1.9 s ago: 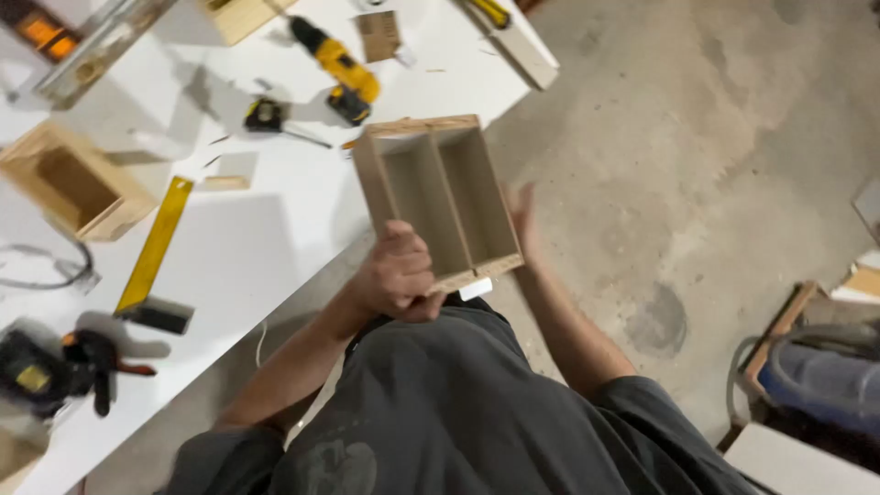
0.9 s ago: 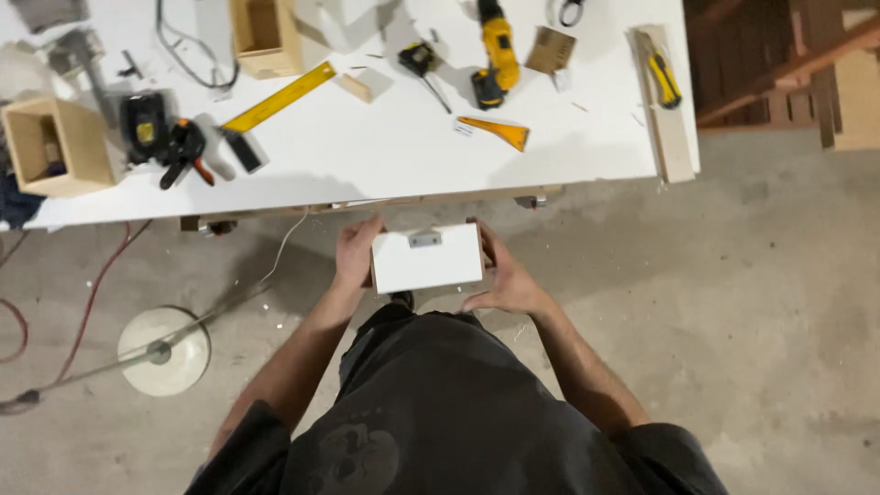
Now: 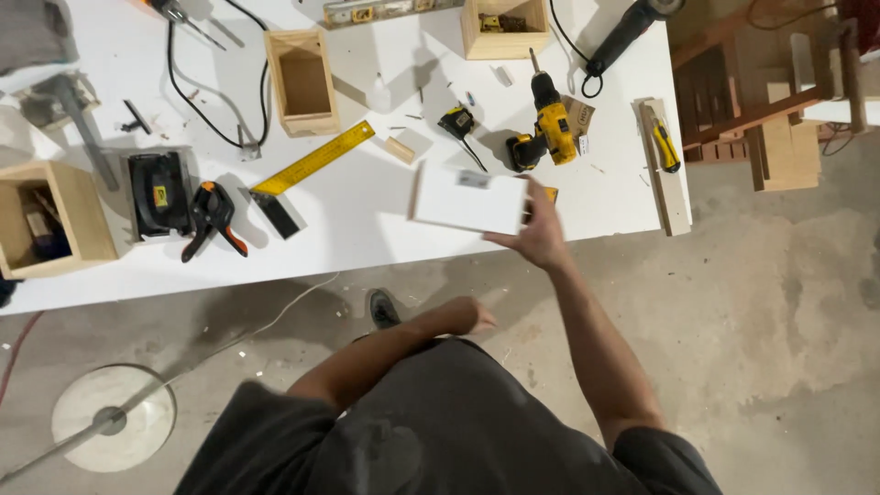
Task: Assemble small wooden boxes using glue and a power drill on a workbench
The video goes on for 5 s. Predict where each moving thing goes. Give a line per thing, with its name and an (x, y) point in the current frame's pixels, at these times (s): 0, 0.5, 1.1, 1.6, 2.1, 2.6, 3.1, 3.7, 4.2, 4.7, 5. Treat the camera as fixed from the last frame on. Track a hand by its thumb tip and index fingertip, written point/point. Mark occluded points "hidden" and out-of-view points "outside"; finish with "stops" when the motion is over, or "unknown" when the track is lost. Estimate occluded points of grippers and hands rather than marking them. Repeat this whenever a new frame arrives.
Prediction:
white-sided wooden box with divider: (469, 199) (400, 188) stops
yellow utility knife: (663, 140) (663, 140) (663, 140) (667, 132) (622, 125) stops
small printed cardboard label: (498, 188) (498, 188) (498, 188) (498, 188) (498, 188) (494, 186) (526, 189) (540, 205) (444, 219) (391, 216) (302, 215)
left hand: (496, 327)/(498, 328) (414, 285)/(405, 280) (615, 281)/(609, 213) (594, 227)/(575, 241) (564, 219)/(555, 227) (497, 193)/(488, 178) (523, 191)/(513, 187) (537, 203)/(526, 203) (432, 216)/(427, 215) (379, 217)/(370, 215) (300, 224)/(286, 218)
right hand: (481, 237)/(522, 171) (424, 218)/(438, 146) (620, 205)/(543, 219) (671, 163)/(678, 155) (623, 147)/(631, 141) (570, 189)/(567, 188) (543, 198)/(537, 189) (546, 194)/(541, 199) (454, 209)/(453, 218) (406, 213)/(402, 212) (408, 97)/(410, 80)

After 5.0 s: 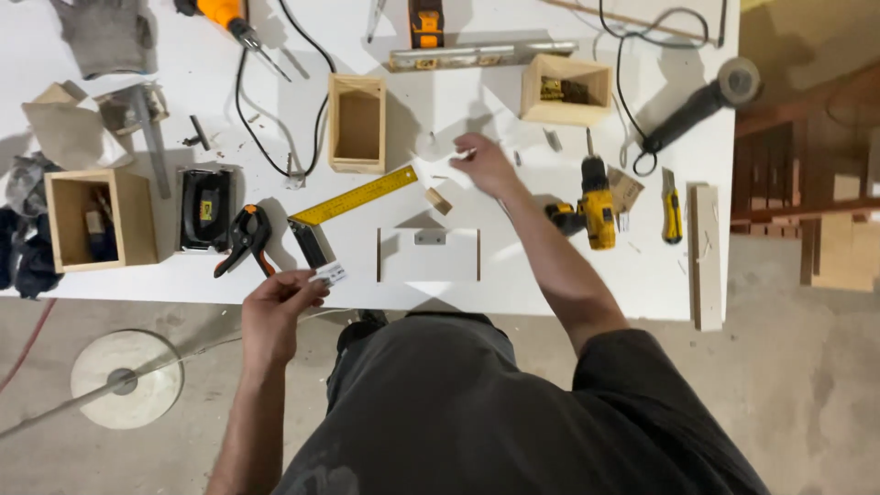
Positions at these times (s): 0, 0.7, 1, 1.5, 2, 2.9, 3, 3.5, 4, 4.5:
small printed cardboard label: (329, 275) (427, 261) (424, 260) (438, 263) (445, 264) stops
white glue bottle: (432, 148) (523, 198) (537, 287) (545, 281) (532, 261) (532, 263) (528, 269) (508, 266) (499, 269) (498, 268)
left hand: (325, 285)/(313, 275) (413, 264)/(415, 269) (413, 291)/(414, 287) (428, 278)/(432, 263) (444, 278)/(444, 283) (461, 334)/(436, 325) (453, 302)/(450, 278) (447, 279)/(447, 276) stops
right hand: (453, 161)/(458, 143) (515, 210)/(526, 195) (532, 297)/(551, 285) (540, 294)/(556, 283) (519, 273)/(540, 259) (524, 278)/(544, 260) (521, 281)/(540, 262) (502, 274)/(522, 255) (494, 274)/(513, 254) (492, 274)/(510, 257)

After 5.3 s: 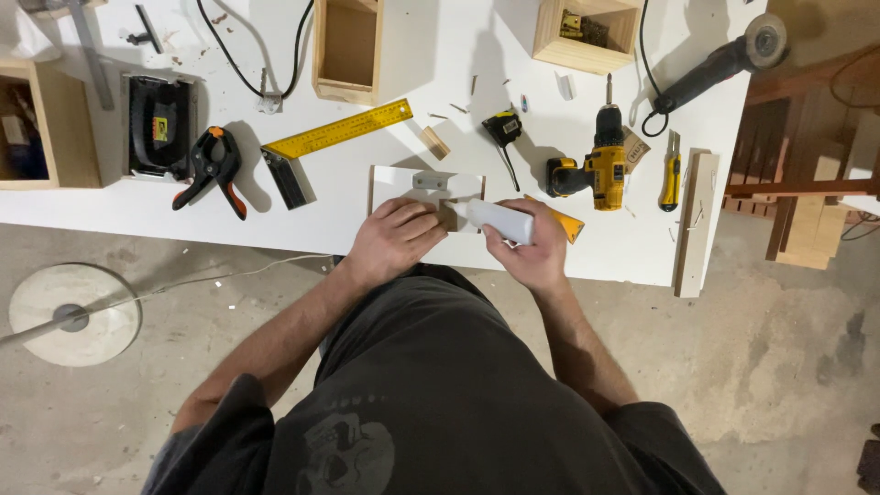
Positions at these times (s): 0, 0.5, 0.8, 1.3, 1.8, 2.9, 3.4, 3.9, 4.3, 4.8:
white glue bottle: (498, 220) (508, 226) (506, 235) (502, 237) (496, 236) (496, 230) (495, 223) (530, 219) (522, 206) (495, 196)
left hand: (446, 225)/(445, 228) (448, 227)/(446, 229) (448, 226)/(442, 228) (448, 227)/(441, 228) (448, 223)/(436, 225) (435, 238)/(437, 236) (438, 231)/(435, 235) (440, 230)/(437, 237) (455, 237)/(435, 225) (450, 230)/(443, 209)
right hand: (494, 223)/(511, 204) (503, 229)/(523, 208) (501, 240)/(522, 217) (496, 244)/(514, 219) (490, 244)/(506, 219) (492, 238)/(507, 213) (489, 229)/(503, 207) (528, 232)/(546, 216) (502, 215)/(522, 200) (487, 203)/(499, 187)

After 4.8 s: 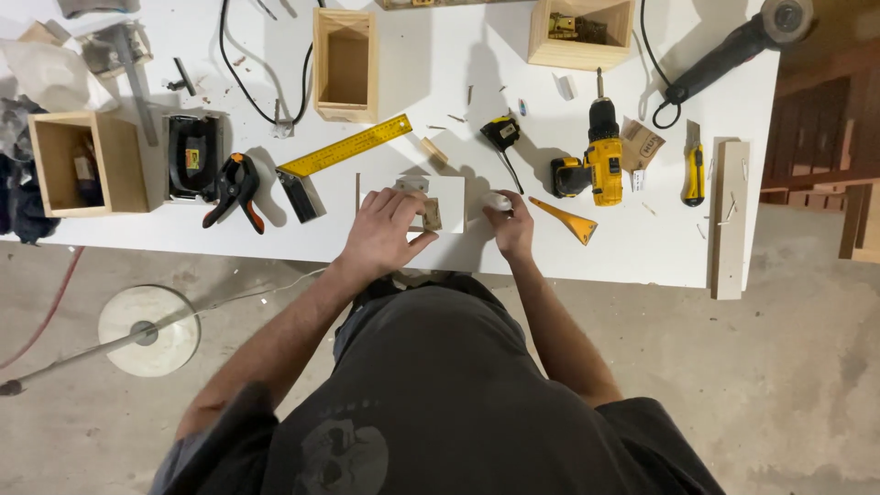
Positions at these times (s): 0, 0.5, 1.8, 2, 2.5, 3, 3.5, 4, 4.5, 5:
small printed cardboard label: (430, 213) (437, 222) (371, 217) stops
left hand: (434, 232)/(422, 212) (439, 245)/(425, 209) (360, 218)/(354, 208) (364, 219)/(354, 208) (364, 215)/(353, 208) stops
right hand: (487, 208)/(499, 193) (481, 244)/(502, 228) (381, 224)/(379, 222) (381, 227)/(380, 223) (382, 227)/(380, 222) (383, 217)/(378, 215) (375, 231)/(364, 221) (373, 228)/(365, 221) (371, 229)/(362, 220) (382, 229)/(370, 222)

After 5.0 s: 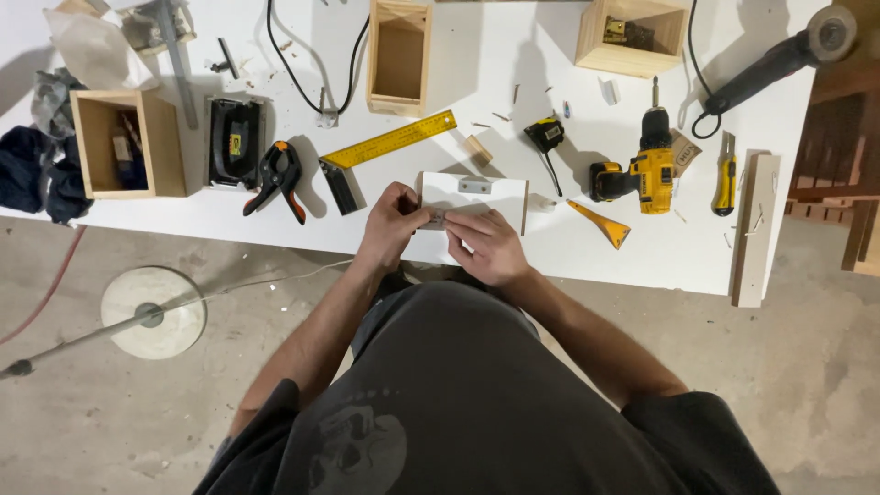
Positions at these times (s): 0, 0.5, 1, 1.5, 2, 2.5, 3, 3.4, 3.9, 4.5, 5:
left hand: (429, 210)/(413, 203) (428, 216)/(415, 205) (427, 212)/(415, 204) (416, 209)/(416, 208) (419, 210)/(421, 207) (425, 215)/(416, 205) (432, 211)/(417, 203) (422, 208)/(414, 204) (449, 218)/(414, 194) (452, 216)/(413, 192) (455, 260)/(459, 227)
right hand: (451, 231)/(441, 224) (444, 232)/(436, 225) (453, 231)/(445, 223) (438, 229)/(430, 223) (434, 233)/(429, 228) (455, 232)/(446, 226) (451, 233)/(443, 228) (508, 238)/(501, 232) (503, 269)/(497, 262) (457, 228)/(448, 211) (524, 281)/(511, 269)

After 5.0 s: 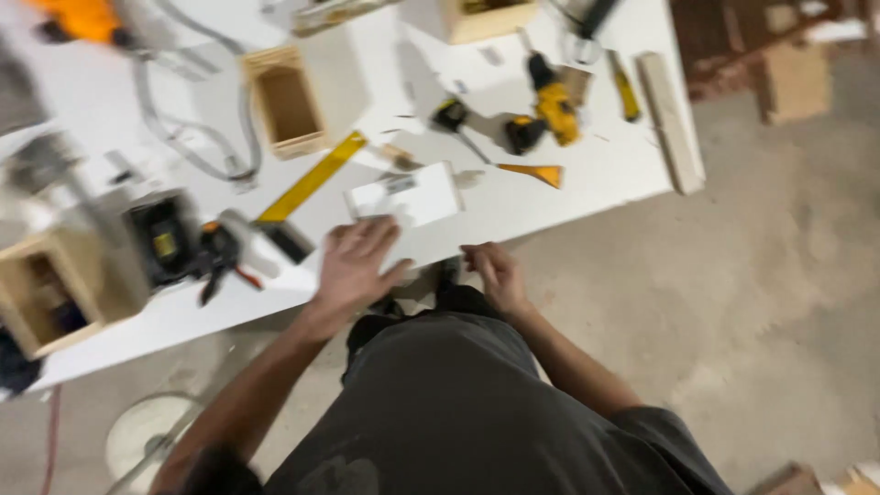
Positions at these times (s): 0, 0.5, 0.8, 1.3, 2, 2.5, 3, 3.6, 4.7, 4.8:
small printed cardboard label: (581, 116) (581, 116) (590, 112) (634, 158) (504, 207) (445, 200) (454, 195) stops
left hand: (409, 259)/(399, 229) (470, 276)/(457, 272) (564, 228)/(547, 248) (625, 180)/(609, 158) (490, 213)/(493, 215) (442, 230)/(444, 220) (460, 230)/(454, 206) (445, 217)/(445, 210) stops
right hand: (481, 252)/(465, 247) (559, 201)/(563, 202) (580, 123)/(587, 118) (624, 167)/(618, 160) (506, 211)/(502, 210) (451, 199)/(452, 189) (461, 194)/(462, 189) (460, 198)/(460, 192) (527, 164)/(525, 156) (504, 186)/(512, 162)

